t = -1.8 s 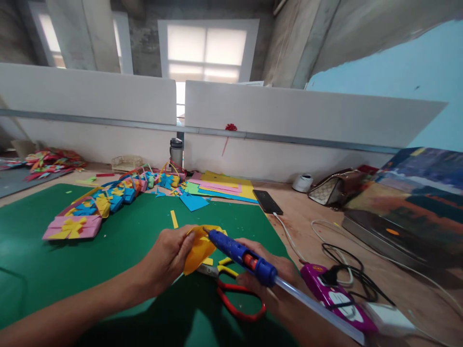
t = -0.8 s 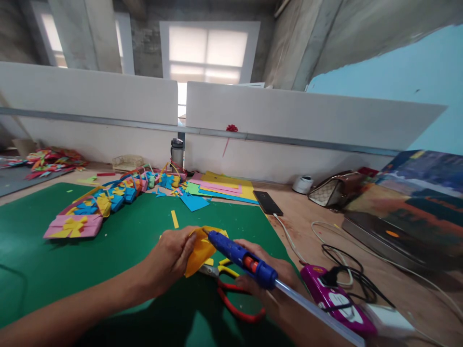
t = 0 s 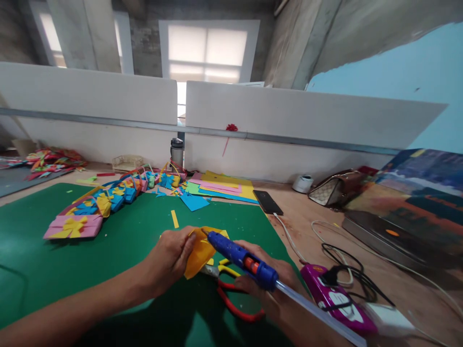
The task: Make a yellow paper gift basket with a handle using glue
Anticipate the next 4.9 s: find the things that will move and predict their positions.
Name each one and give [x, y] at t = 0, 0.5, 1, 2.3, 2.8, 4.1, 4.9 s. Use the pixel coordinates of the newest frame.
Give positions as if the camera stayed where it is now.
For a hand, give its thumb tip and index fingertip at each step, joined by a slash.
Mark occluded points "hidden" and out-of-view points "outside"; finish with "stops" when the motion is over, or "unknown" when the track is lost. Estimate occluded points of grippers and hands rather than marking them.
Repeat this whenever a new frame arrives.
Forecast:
blue hot glue gun: [242, 257] [241, 259] [241, 246] [243, 230] [247, 222] stops
folded yellow paper basket body: [200, 251] [200, 251] [201, 246] [164, 203] stops
scissors with red and yellow handles: [218, 274] [218, 274] [218, 274] [218, 274] [219, 272] [221, 237] [221, 237]
long wide yellow paper strip: [224, 233] [224, 233] [224, 233] [224, 233] [205, 234] [212, 256] [212, 253]
left hand: [197, 234]/[202, 244] [196, 235]/[200, 245] [194, 232]/[191, 247] [177, 212]/[183, 194] [192, 249]/[194, 248] [187, 267]/[187, 274] [197, 272]/[193, 282]
right hand: [236, 270]/[228, 245] [236, 273]/[228, 246] [239, 260]/[232, 235] [255, 238]/[247, 228] [230, 287]/[221, 274] [216, 275]/[221, 242] [226, 264]/[225, 281]

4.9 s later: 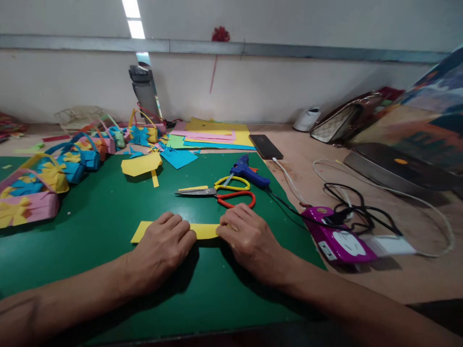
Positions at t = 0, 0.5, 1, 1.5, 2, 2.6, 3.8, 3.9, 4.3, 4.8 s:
long wide yellow paper strip: [197, 231] [202, 207] [198, 191] [202, 228] [192, 239] [196, 239] stops
left hand: [190, 236]/[188, 244] [178, 215]/[182, 206] outside/[251, 274] [196, 234]/[201, 226] [188, 236]/[186, 249] [181, 231]/[176, 243] [179, 229]/[174, 244] [178, 230]/[173, 244] stops
right hand: [223, 224]/[223, 239] [228, 219]/[231, 225] [225, 216]/[228, 219] [224, 228]/[227, 239] [223, 240]/[233, 245] [227, 228]/[234, 242] stops

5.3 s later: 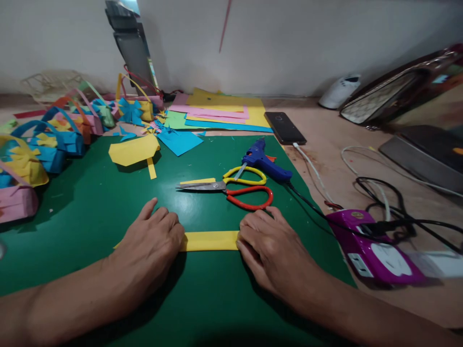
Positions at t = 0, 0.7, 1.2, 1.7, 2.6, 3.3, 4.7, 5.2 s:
left hand: [176, 235]/[173, 247] [177, 237]/[175, 245] [181, 234]/[174, 244] [193, 238]/[185, 246] [159, 246]/[157, 255] [153, 239]/[146, 253] [149, 238]/[143, 251] [148, 239]/[142, 252]
right hand: [241, 235]/[245, 248] [235, 239]/[219, 229] [229, 257]/[212, 242] [289, 250]/[260, 236] [220, 242]/[225, 252] stops

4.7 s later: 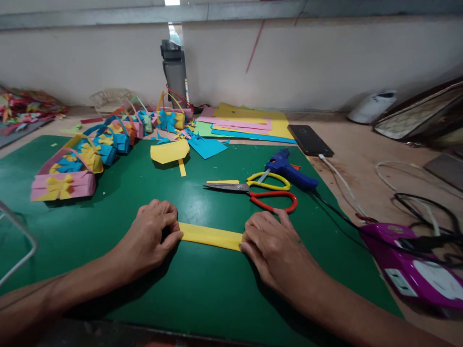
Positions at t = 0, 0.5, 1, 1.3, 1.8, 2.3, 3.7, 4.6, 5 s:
long wide yellow paper strip: [218, 238] [220, 239] [228, 241] [233, 241] [226, 239] [237, 243] [238, 247] stops
left hand: [179, 227]/[173, 237] [179, 227]/[173, 238] [179, 230]/[216, 224] [190, 241]/[230, 240] [133, 239]/[171, 228] [230, 304]/[234, 253] [225, 251]/[228, 247] [217, 253]/[224, 249] [218, 261]/[228, 254]
right hand: [244, 237]/[249, 249] [243, 236]/[248, 247] [243, 239]/[244, 243] [241, 237]/[244, 242] [243, 239]/[245, 243] [258, 238]/[250, 241] [288, 264]/[269, 250] [255, 263]/[260, 261] [268, 260]/[267, 262]

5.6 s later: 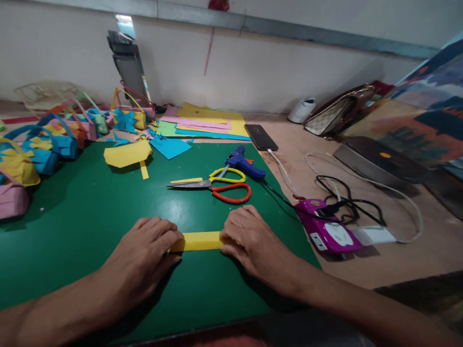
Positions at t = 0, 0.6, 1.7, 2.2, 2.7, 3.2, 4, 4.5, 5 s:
left hand: [178, 250]/[184, 246] [175, 252]/[171, 263] [180, 237]/[176, 247] [183, 234]/[175, 244] stops
right hand: [222, 243]/[228, 247] [206, 256]/[212, 262] [224, 234]/[228, 247] [236, 234]/[236, 249] [241, 234]/[244, 249] [241, 235]/[242, 248] [244, 236]/[241, 247] [242, 236]/[241, 247] [227, 243]/[207, 230]

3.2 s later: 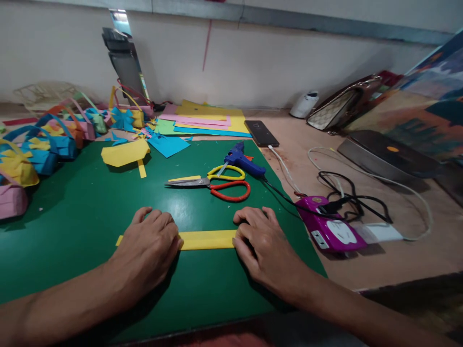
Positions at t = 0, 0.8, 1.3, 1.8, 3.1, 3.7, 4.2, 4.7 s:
long wide yellow paper strip: [190, 240] [189, 241] [190, 241] [187, 240] [199, 245] [187, 243] stops
left hand: [179, 233]/[172, 244] [177, 233]/[171, 243] [178, 231]/[171, 243] [177, 230]/[172, 242] [191, 235]/[184, 245] [163, 240]/[156, 254] [151, 234]/[145, 250] [152, 235]/[146, 248]
right hand: [238, 233]/[240, 246] [242, 234]/[239, 245] [240, 234]/[239, 245] [225, 242]/[204, 228] [222, 243]/[217, 256] [206, 243]/[210, 247] [207, 241]/[211, 247] [209, 238]/[213, 248]

